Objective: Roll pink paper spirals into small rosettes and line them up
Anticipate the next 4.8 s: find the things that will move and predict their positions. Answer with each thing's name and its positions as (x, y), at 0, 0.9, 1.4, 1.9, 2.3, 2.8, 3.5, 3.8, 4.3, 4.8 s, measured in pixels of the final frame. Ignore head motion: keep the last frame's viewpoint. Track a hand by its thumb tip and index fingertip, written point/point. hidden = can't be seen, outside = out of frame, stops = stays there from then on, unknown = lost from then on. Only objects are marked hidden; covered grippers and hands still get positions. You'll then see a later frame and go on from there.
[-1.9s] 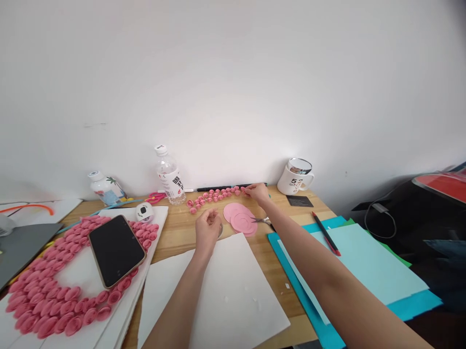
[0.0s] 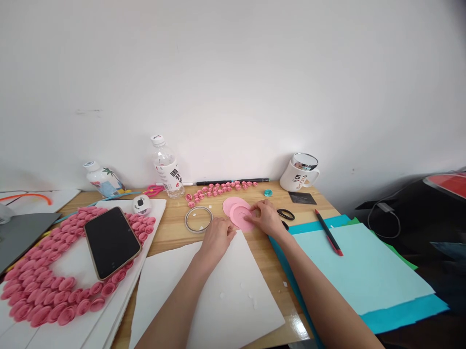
pink paper spiral: (242, 217) (246, 218) (243, 208) (232, 208) (238, 229) (236, 224) (236, 235) stops
left hand: (236, 231)/(237, 237) (237, 221)/(239, 223) (230, 205)/(246, 214) (234, 205)/(237, 197) (244, 217)/(244, 218) (233, 210)/(229, 208) (238, 212)/(234, 215) stops
right hand: (251, 215)/(256, 210) (257, 206)/(259, 201) (261, 200)/(258, 192) (253, 203)/(251, 204) (254, 206)/(240, 206) (246, 222)/(241, 209) (249, 211)/(243, 210) (249, 215)/(243, 210) (247, 219)/(241, 213) (246, 219)/(242, 213)

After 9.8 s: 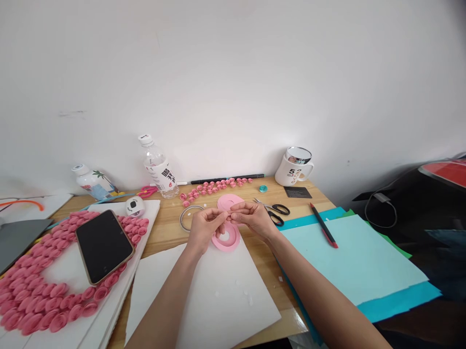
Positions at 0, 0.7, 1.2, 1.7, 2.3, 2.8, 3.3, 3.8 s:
right hand: (239, 216)/(238, 208) (238, 217)/(238, 209) (238, 217)/(237, 208) (238, 216)/(237, 209) (239, 216)/(237, 209) (238, 217)/(238, 210) (237, 216)/(235, 213) (247, 203)/(246, 210)

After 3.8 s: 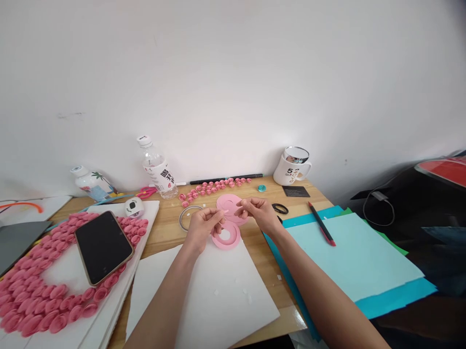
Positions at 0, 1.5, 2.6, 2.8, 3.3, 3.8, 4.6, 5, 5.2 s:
right hand: (246, 202)/(245, 209) (237, 215)/(235, 209) stops

